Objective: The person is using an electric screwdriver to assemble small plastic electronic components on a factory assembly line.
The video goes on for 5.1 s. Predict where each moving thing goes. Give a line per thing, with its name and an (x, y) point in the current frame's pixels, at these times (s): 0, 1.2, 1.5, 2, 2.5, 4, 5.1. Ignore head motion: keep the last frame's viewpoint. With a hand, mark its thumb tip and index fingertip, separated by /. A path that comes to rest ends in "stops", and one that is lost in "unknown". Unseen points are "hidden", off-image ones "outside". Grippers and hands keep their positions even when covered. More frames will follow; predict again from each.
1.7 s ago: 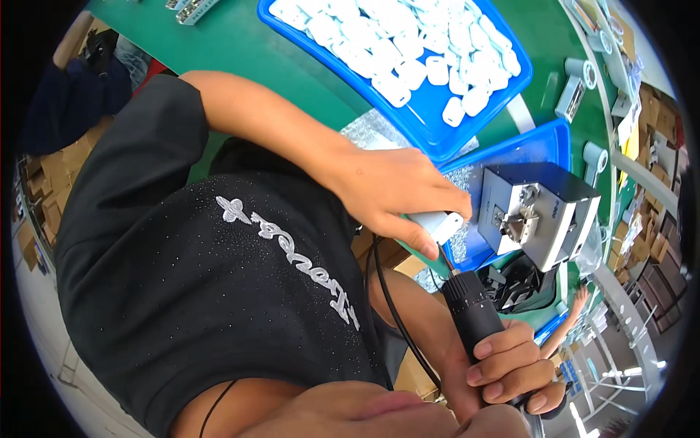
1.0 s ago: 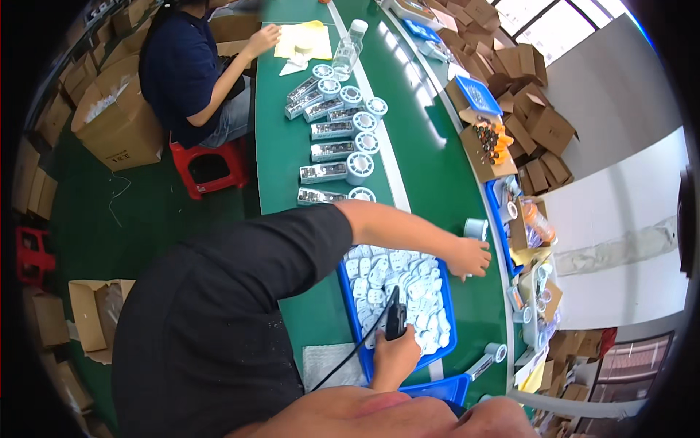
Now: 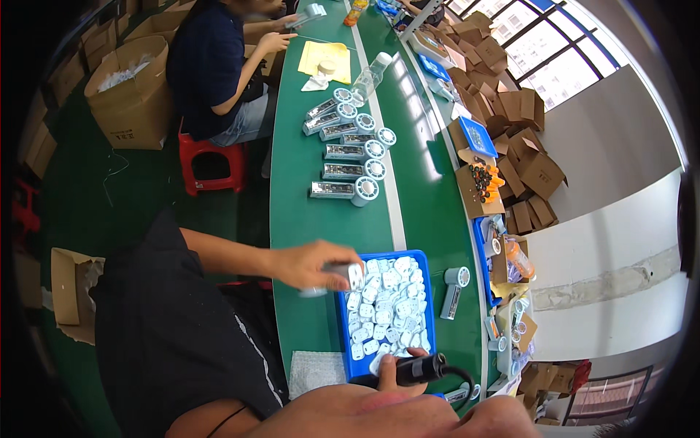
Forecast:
black electric screwdriver: (410, 370) (367, 422) (357, 432) outside outside outside (409, 429)
light blue handheld fan: (331, 277) (339, 416) (324, 409) (326, 413) (327, 414) (329, 421) (434, 372)
left hand: (347, 291)/(361, 277) (326, 431)/(360, 428) (323, 428)/(352, 418) (326, 428)/(352, 424) (328, 430)/(350, 420) (324, 431)/(349, 423) (416, 379)/(443, 372)
right hand: (390, 357)/(416, 351) (349, 420)/(353, 419) (346, 417)/(353, 419) outside outside outside (414, 411)/(417, 417)

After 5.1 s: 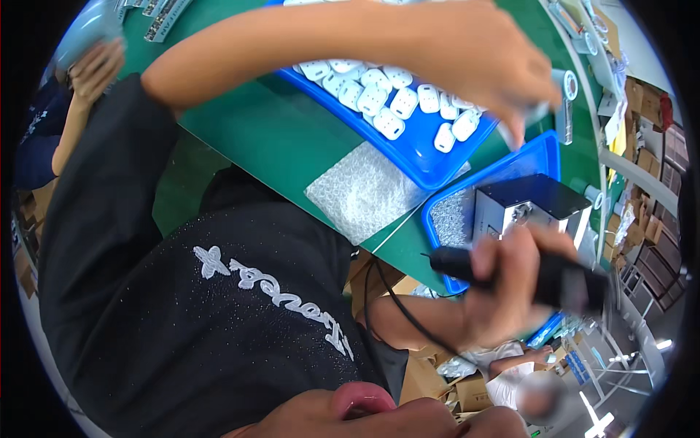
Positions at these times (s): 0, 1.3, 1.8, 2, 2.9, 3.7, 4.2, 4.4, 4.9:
black electric screwdriver: (520, 274) (465, 146) (482, 244) (487, 243) (516, 345) (490, 292) (488, 279) (487, 296) (477, 282)
light blue handheld fan: (527, 109) (563, 149) stops
light blue handheld fan: (166, 19) (197, 73) (401, 219) (424, 235) (425, 236) (426, 230) stops
light blue plastic end cap: hidden (391, 164) (416, 236) (431, 242) (429, 249) (425, 247) (425, 248) (423, 246) (418, 242)
left hand: (503, 134)/(541, 106) (187, 98)/(167, 40) (397, 285)/(437, 209) (420, 270)/(438, 236) (399, 282)/(455, 225) (392, 278)/(468, 211) (392, 281)/(467, 213) (392, 279)/(463, 217) (383, 275)/(458, 212)
right hand: (520, 232)/(529, 235) (385, 157)/(440, 82) (410, 242)/(463, 188) (459, 244)/(479, 211) (560, 405)/(574, 357) (460, 264)/(507, 252) (441, 257)/(496, 225) (465, 275)/(507, 257) (420, 245)/(491, 221)

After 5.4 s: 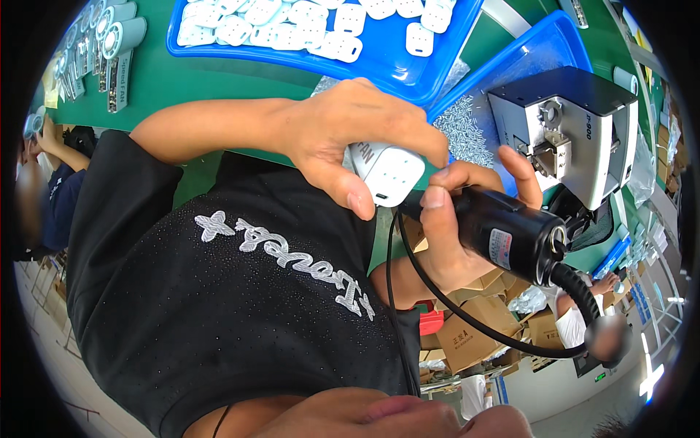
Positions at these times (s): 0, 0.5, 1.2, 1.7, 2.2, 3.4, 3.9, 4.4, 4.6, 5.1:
black electric screwdriver: (498, 232) (572, 306) (515, 356) (514, 322) (616, 232) (542, 294) (497, 7) (331, 4) outside (145, 11)
light blue handheld fan: (380, 165) (374, 180) (346, 178) (345, 165) (361, 171) (353, 162) outside hidden hidden hidden
light blue handheld fan: (121, 61) (121, 61) (121, 61) (121, 61) (121, 61) (121, 61) (127, 69) (132, 77) (135, 80) (131, 99)
light blue plastic end cap: (394, 176) (397, 176) (431, 186) (427, 191) (431, 193) (427, 187) hidden hidden hidden hidden
left hand: (343, 236)/(433, 158) (351, 231)/(431, 160) (388, 240)/(461, 171) (384, 249)/(455, 177) (388, 245)/(448, 175) (389, 249)/(442, 175) outside (119, 49)/(113, 45) (142, 80)/(112, 87) (97, 110)/(111, 72)
right hand: (427, 197)/(514, 146) (547, 431)/(627, 335) outside unknown

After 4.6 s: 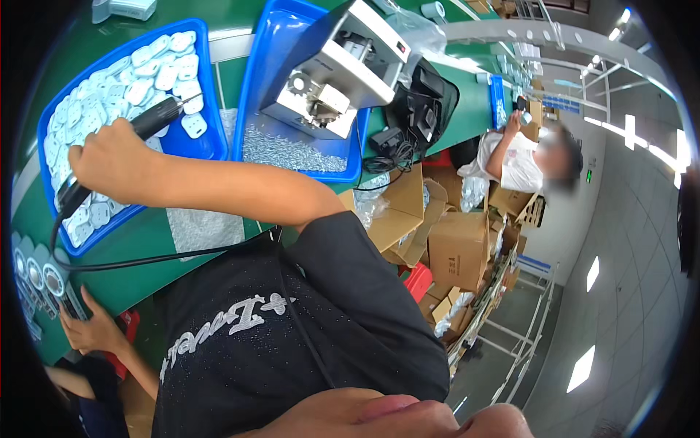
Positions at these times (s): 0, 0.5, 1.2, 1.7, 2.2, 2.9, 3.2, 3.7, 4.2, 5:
black electric screwdriver: (122, 142) (58, 241) (353, 183) (387, 190) (364, 219) (409, 121) (393, 160) (395, 178) (382, 208) (423, 200)
light blue handheld fan: (66, 291) (79, 306) (226, 211) (250, 209) (262, 205) (246, 213) (246, 207) (245, 212) (255, 210) (199, 179)
light blue plastic end cap: hidden hidden (240, 206) (259, 205) (264, 203) (259, 208) (260, 202) (257, 207) (269, 206) hidden
left hand: (69, 289)/(56, 308) (61, 329)/(49, 297) (250, 234)/(249, 181) (261, 239)/(262, 180) (265, 242)/(267, 179) (266, 242)/(264, 184) (263, 238)/(260, 180) (262, 243)/(260, 181) (265, 246)/(262, 182) (225, 221)/(224, 158)
right hand: (98, 174)/(92, 160) (104, 284)/(83, 220) (343, 190)/(350, 144) (523, 215)/(480, 150) (504, 303)/(486, 225) (491, 107)/(460, 88) (503, 157)/(456, 116) (520, 188)/(486, 137) (510, 265)/(476, 167) (439, 200)/(417, 168)

